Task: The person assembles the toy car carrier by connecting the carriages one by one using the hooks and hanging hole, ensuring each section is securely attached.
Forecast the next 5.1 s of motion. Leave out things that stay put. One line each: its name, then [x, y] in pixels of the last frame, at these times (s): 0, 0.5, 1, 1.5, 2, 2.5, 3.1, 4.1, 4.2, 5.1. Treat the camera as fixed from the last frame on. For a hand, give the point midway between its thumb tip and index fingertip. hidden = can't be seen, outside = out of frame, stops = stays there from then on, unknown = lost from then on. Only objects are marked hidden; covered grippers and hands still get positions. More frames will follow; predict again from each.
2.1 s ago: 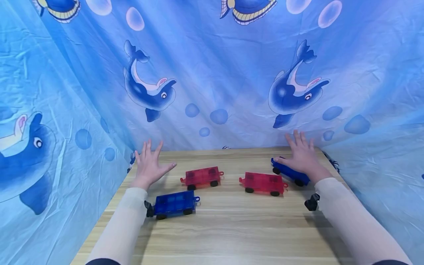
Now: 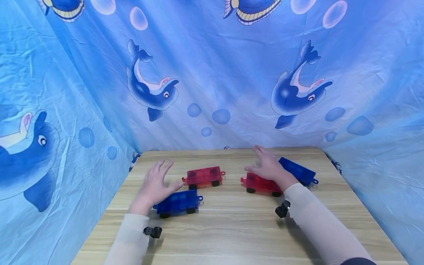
blue toy carriage: [178, 202] [178, 202] [178, 202] [178, 202] [179, 201] [179, 200] [178, 200] [169, 180] [168, 180] [168, 175]
left hand: [173, 174] [183, 183] [188, 193] [189, 198] [189, 202] [189, 201] [188, 200] [176, 180] [175, 179] [175, 173]
right hand: [245, 158] [231, 161] [219, 166] [206, 170] [200, 177] [200, 180] [202, 179] [206, 178] [206, 178] unknown

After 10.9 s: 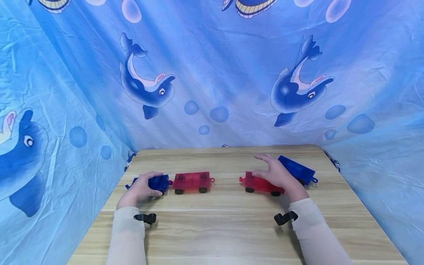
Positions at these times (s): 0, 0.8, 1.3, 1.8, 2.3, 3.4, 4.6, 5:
left hand: [157, 184] [172, 163] [189, 163] [199, 169] [203, 175] [203, 182] stops
right hand: [251, 165] [253, 164] [251, 166] [252, 169] [251, 174] [249, 182] stops

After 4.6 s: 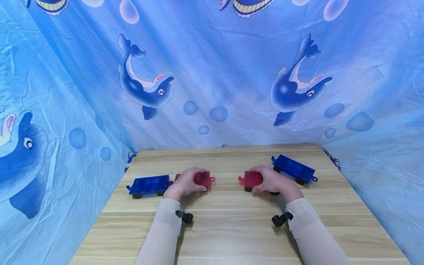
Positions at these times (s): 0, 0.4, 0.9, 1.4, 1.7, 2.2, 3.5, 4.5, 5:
red toy carriage: [262, 182] [260, 181] [254, 180] [249, 179] [247, 178] [243, 177] [233, 178] stops
right hand: [248, 182] [246, 181] [240, 181] [235, 179] [233, 179] [229, 177] [220, 178] unknown

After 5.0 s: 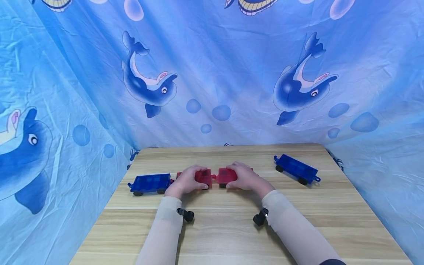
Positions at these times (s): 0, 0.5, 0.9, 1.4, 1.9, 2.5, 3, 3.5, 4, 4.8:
left hand: [203, 178] [203, 179] [203, 179] [201, 179] [199, 179] [198, 179] [197, 179] [197, 179] [198, 175] [215, 165]
right hand: [222, 178] [222, 178] [223, 178] [232, 175] [250, 164] [269, 160] [279, 160] [285, 161] [287, 163] [290, 164]

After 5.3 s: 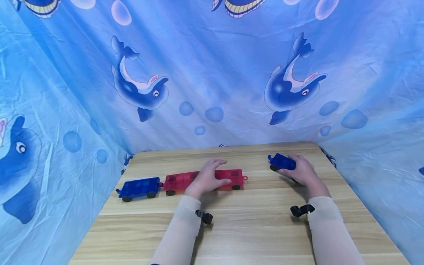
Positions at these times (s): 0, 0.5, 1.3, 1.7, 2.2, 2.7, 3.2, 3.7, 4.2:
blue toy carriage: [291, 166] [291, 166] [292, 167] [292, 169] [290, 169] [286, 169] [282, 170] [279, 171] [273, 174]
left hand: [225, 172] [230, 177] [229, 181] [227, 182] [224, 182] stops
right hand: [283, 163] [283, 163] [285, 165] [286, 167] [284, 167] [280, 167] [276, 169] [272, 171] [266, 172]

